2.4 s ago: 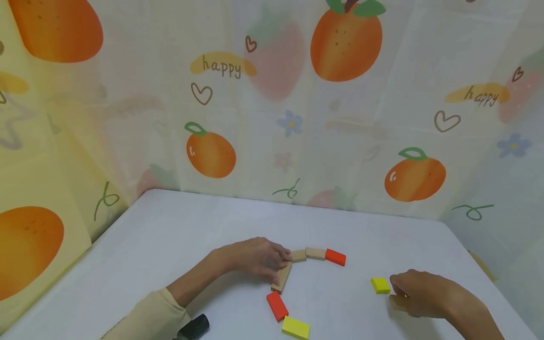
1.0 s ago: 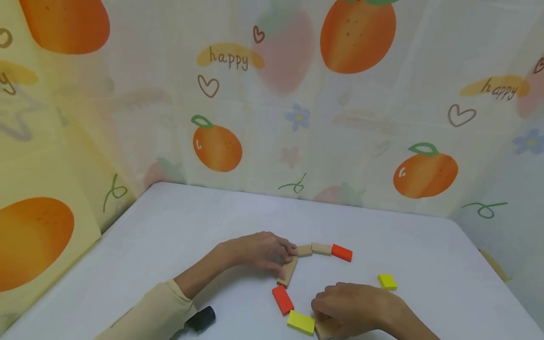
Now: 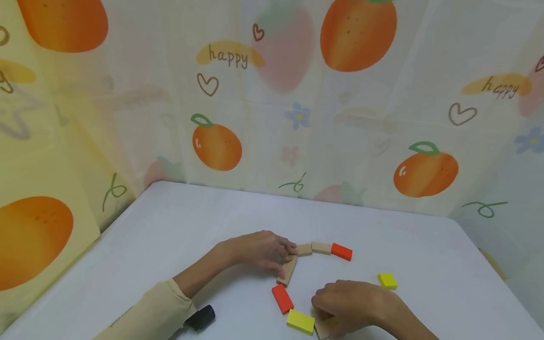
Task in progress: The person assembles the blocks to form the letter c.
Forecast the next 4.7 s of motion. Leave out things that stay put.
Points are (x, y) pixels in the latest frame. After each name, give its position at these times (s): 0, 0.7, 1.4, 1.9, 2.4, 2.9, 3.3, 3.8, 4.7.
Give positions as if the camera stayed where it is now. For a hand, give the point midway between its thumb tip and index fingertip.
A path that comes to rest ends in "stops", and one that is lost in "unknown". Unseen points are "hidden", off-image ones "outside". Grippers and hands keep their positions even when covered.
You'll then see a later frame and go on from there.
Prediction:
yellow block: (388, 280) (388, 280) (388, 280) (388, 280) (388, 280) (388, 280) (386, 281) (388, 282) (355, 309)
right hand: (319, 327) (318, 326) (319, 325) (318, 320) (355, 289) (380, 286) (376, 287) (376, 287) (344, 313)

